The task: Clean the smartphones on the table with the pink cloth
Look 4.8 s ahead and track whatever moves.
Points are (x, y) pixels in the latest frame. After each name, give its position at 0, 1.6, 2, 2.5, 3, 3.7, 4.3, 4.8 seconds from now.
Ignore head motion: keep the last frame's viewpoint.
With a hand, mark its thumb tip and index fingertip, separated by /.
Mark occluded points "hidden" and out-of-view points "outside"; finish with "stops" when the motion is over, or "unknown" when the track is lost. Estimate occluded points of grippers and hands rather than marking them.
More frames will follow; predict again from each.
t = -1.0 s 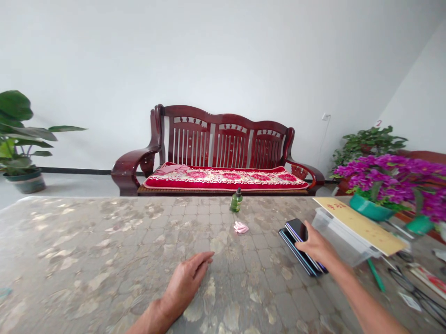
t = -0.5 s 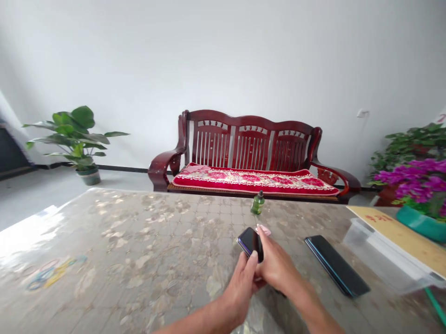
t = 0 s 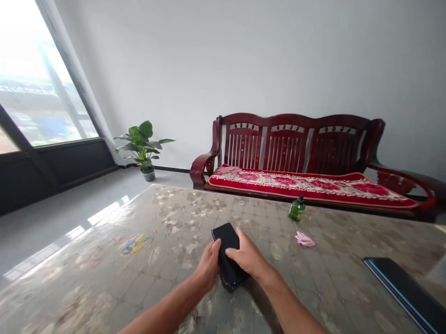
black smartphone pair with purple edges: (229, 252) (178, 246) (177, 246) (181, 243) (180, 245) (174, 246) stops
black smartphone with light blue edges: (408, 293) (408, 293) (408, 293) (408, 293) (405, 293) (391, 294) (379, 295) (348, 296)
black smartphone with dark edges: hidden hidden hidden hidden hidden hidden (373, 311) (342, 315)
left hand: (224, 237)/(226, 243) (179, 231)/(184, 231) (181, 231)/(183, 228) (187, 246)/(183, 226) (186, 242)/(183, 227) (290, 294)/(284, 271) (381, 312)/(366, 285) (341, 293)/(329, 275)
right hand: (227, 253)/(233, 228) (180, 245)/(186, 238) (180, 245)/(184, 239) (225, 260)/(221, 237) (378, 275)/(390, 251) unknown

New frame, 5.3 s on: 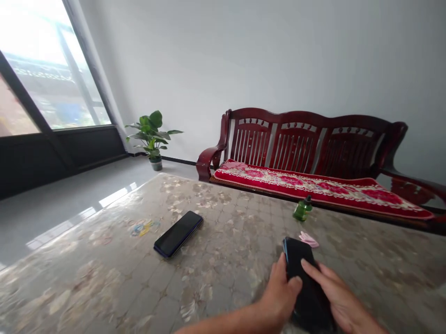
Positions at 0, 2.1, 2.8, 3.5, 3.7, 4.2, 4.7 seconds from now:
black smartphone with light blue edges: (306, 281) (181, 226) (180, 226) (175, 230) stops
right hand: (300, 259)/(293, 259) (180, 232)/(197, 222) (180, 233)/(199, 224) (201, 212)/(208, 209) (198, 212)/(207, 208) (205, 201)/(196, 204) (198, 204)/(190, 206)

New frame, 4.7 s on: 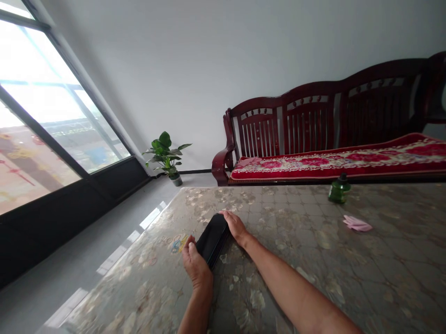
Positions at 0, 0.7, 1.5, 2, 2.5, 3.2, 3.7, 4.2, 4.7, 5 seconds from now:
pink cloth: (357, 224) (355, 220) (320, 231) (292, 226) (297, 225) (299, 229) (307, 217) (317, 216) stops
small green spray bottle: (339, 190) (339, 190) (339, 190) (339, 190) (337, 197) (340, 232) stops
left hand: (194, 243)/(198, 234) (276, 252)/(276, 247) (323, 224)/(328, 230) (294, 219)/(289, 212) (292, 213)/(295, 212) (297, 217)/(295, 211) (297, 203)/(298, 199) (301, 203)/(304, 197) (298, 203)/(308, 195) (299, 203)/(309, 195)
right hand: (224, 209)/(217, 213) (356, 224)/(343, 213) (316, 223)/(309, 219) (343, 186)/(348, 180) (329, 201)/(331, 193) (345, 221)/(344, 212) (339, 190)/(329, 191) (328, 200)/(320, 205) (332, 201)/(323, 204) (334, 203)/(322, 202)

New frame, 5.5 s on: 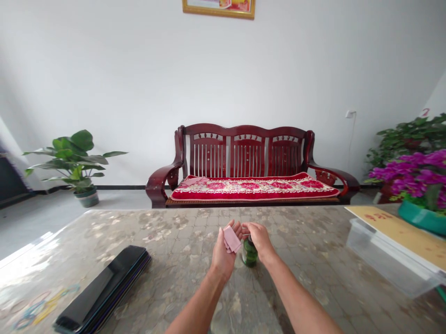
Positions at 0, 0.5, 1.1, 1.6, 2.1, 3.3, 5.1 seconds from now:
pink cloth: (231, 239) (230, 237) (226, 240) (223, 242) (221, 242) (217, 249) (219, 279)
small green spray bottle: (249, 251) (249, 251) (250, 251) (249, 251) (249, 250) (251, 251) (308, 232)
left hand: (221, 228)/(232, 219) (220, 224)/(231, 219) (217, 229)/(227, 221) (214, 232)/(221, 224) (210, 233)/(218, 224) (207, 237)/(216, 228) (210, 269)/(224, 258)

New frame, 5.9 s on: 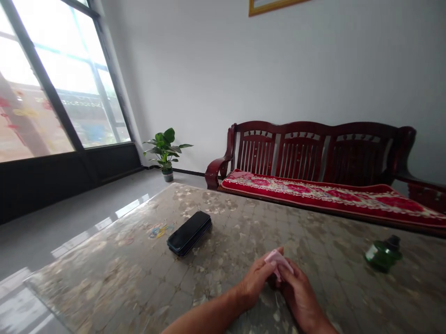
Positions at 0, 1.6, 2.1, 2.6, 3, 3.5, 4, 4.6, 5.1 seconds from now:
black smartphone with light blue edges: (190, 231) (187, 225) (255, 260) (270, 268) (278, 278) (273, 279) (270, 280) (265, 262) (266, 264)
pink cloth: (278, 263) (281, 262) (305, 257) (313, 257) (310, 258) (288, 263) (279, 261) (266, 250) (261, 236)
left hand: (274, 262)/(280, 252) (194, 220)/(192, 219) (255, 268)/(251, 240) (271, 282)/(264, 251) (281, 290)/(273, 262) (268, 301)/(275, 290) (269, 313)/(277, 292) (262, 287)/(268, 274) (263, 288)/(268, 275)
right hand: (280, 266)/(274, 262) (284, 265)/(283, 266) (301, 258)/(303, 261) (309, 258)/(312, 261) (306, 258)/(306, 257) (291, 266)/(282, 255) (285, 267)/(273, 256) (272, 254)/(260, 248) (266, 237)/(255, 232)

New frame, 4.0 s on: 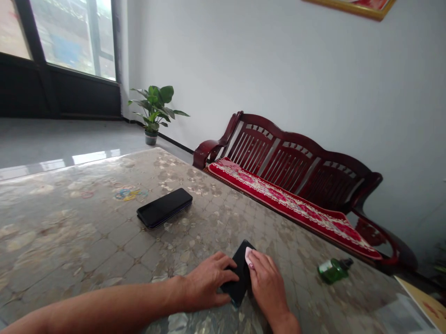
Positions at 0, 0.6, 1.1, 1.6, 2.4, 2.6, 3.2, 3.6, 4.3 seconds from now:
black smartphone with light blue edges: (238, 273) (236, 255) (236, 256) (236, 255) (236, 255) (237, 254) stops
pink cloth: (249, 257) (240, 243) (238, 229) (238, 229) (243, 241) (246, 239) (250, 237) (248, 237) (242, 243)
left hand: (228, 303)/(241, 285) (227, 277)/(236, 266) (227, 278)/(235, 267) (229, 276)/(235, 266) (227, 278)/(235, 267) (227, 276)/(235, 265) (225, 271)/(236, 262) stops
right hand: (254, 264)/(245, 251) (245, 248)/(235, 240) (243, 232)/(234, 224) (242, 232)/(235, 230) (248, 243)/(240, 244) (251, 241)/(243, 241) (254, 241)/(246, 241) (253, 242)/(245, 241) (247, 245)/(240, 247)

